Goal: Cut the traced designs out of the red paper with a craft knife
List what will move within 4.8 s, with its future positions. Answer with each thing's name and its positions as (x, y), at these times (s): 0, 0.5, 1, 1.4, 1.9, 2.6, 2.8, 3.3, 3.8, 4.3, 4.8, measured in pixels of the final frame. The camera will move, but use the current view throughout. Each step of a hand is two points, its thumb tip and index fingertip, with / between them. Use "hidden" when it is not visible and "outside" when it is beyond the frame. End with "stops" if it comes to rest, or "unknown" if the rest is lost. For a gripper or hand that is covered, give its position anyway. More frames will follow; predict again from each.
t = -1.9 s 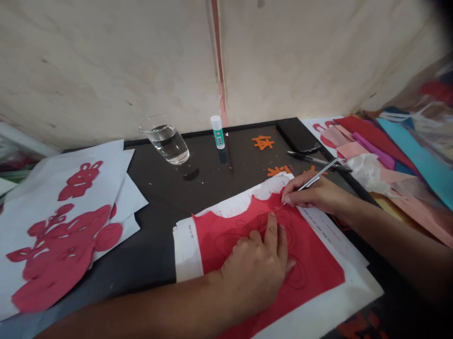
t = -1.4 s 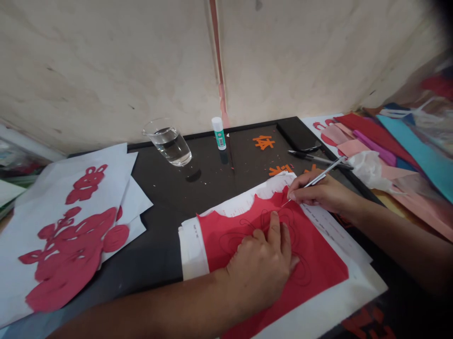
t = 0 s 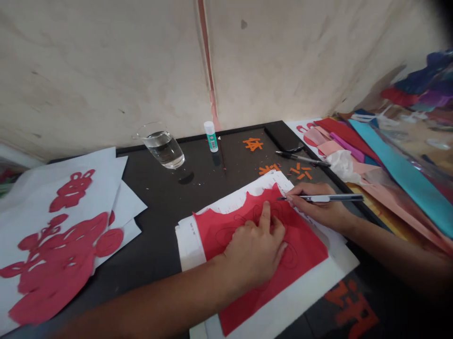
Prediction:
silver craft knife: (322, 198) (328, 219) (323, 231) (328, 238) (327, 242) (335, 266) (337, 270) (340, 282) (338, 283) (342, 288) (353, 271)
left hand: (282, 244)/(274, 223) (282, 244)/(275, 221) (282, 236)/(278, 210) (282, 236)/(279, 210) (282, 237)/(278, 211) (284, 237)/(277, 215) (285, 238)/(277, 215) (290, 246)/(278, 215) (296, 260)/(278, 219) (298, 263)/(277, 221) (297, 271)/(278, 213)
right hand: (289, 197)/(288, 200) (294, 208)/(289, 210) (293, 211)/(291, 215) (296, 217)/(294, 221) (297, 221)/(296, 225) (302, 236)/(298, 241) (302, 239)/(299, 244) (301, 247)/(299, 251) (301, 248)/(299, 252) (301, 248)/(302, 250) (306, 262)/(295, 257)

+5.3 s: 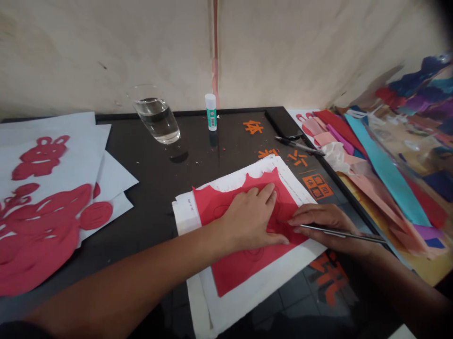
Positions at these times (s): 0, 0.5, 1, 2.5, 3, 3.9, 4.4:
silver craft knife: (337, 233) (337, 222) (345, 220) (346, 249) (346, 268) (367, 294) (393, 295)
left hand: (290, 243)/(276, 195) (290, 244)/(275, 194) (290, 244)/(274, 192) (287, 242)/(274, 192) (289, 242)/(274, 192) (290, 246)/(279, 190) (277, 284)/(269, 251)
right hand: (298, 230)/(288, 227) (299, 227)/(290, 225) (306, 224)/(297, 222) (301, 231)/(295, 230) (302, 239)/(300, 242) (317, 255)/(313, 254) (328, 262)/(321, 258)

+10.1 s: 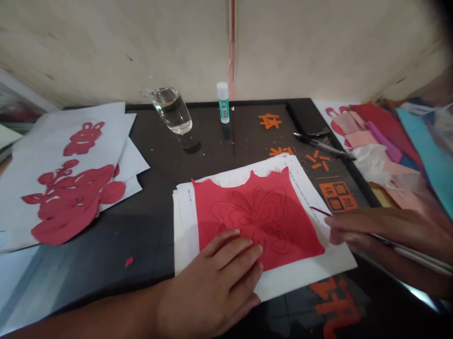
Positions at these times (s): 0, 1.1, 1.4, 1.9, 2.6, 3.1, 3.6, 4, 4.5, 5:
silver craft knife: hidden outside (400, 310) (341, 299) (338, 309) (343, 322) (331, 319) (323, 328) outside (328, 338)
left hand: (258, 294)/(262, 267) (263, 337)/(261, 283) outside/(255, 296) (258, 330)/(256, 267) (254, 314)/(258, 261) (255, 315)/(257, 259) (254, 317)/(255, 261) (254, 313)/(255, 262) stops

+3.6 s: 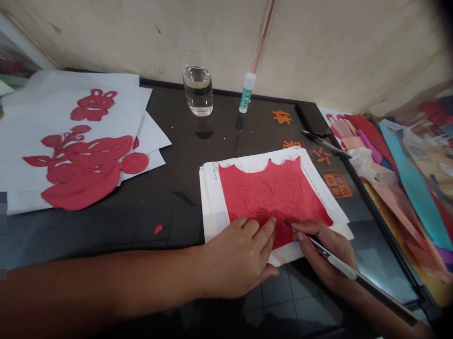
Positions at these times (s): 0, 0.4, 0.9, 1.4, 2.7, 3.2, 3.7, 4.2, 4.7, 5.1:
silver craft knife: (344, 268) (340, 274) (344, 282) (344, 280) (336, 288) (330, 287) (320, 295) (318, 299) (320, 311) (327, 321)
right hand: (299, 236)/(293, 229) (299, 237)/(290, 232) (304, 244)/(294, 240) (305, 243)/(298, 237) (297, 240)/(293, 236) (294, 239)/(290, 236) (292, 243)/(288, 238) (292, 244)/(287, 241) (292, 251)/(287, 252) (294, 258)/(288, 259)

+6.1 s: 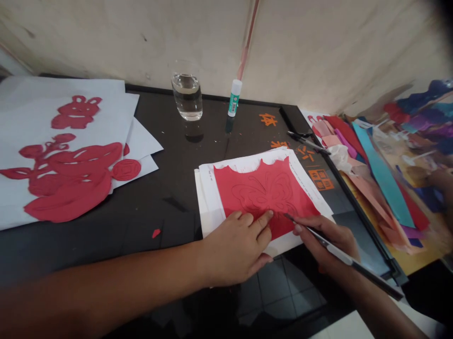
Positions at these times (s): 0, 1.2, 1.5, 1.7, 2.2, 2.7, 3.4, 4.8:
silver craft knife: (340, 255) (329, 302) (346, 290) (340, 263) (316, 245) (334, 218) (330, 234) (333, 229)
red paper sheet with traced butterfly: (264, 192) (289, 197) (297, 191) (277, 191) (265, 195) (260, 191) stops
left hand: (270, 258)/(267, 230) (312, 246)/(299, 234) (303, 234)/(295, 220) (295, 224)/(295, 217) (310, 334)/(324, 311) (281, 263)/(284, 230) (280, 258)/(285, 231) (276, 257)/(277, 227)
right hand: (299, 226)/(296, 220) (323, 277)/(296, 260) (312, 249)/(312, 247) (306, 240)/(310, 228) (307, 221)/(295, 220) (299, 209)/(292, 208) (285, 216)/(286, 216) (291, 217)/(287, 213)

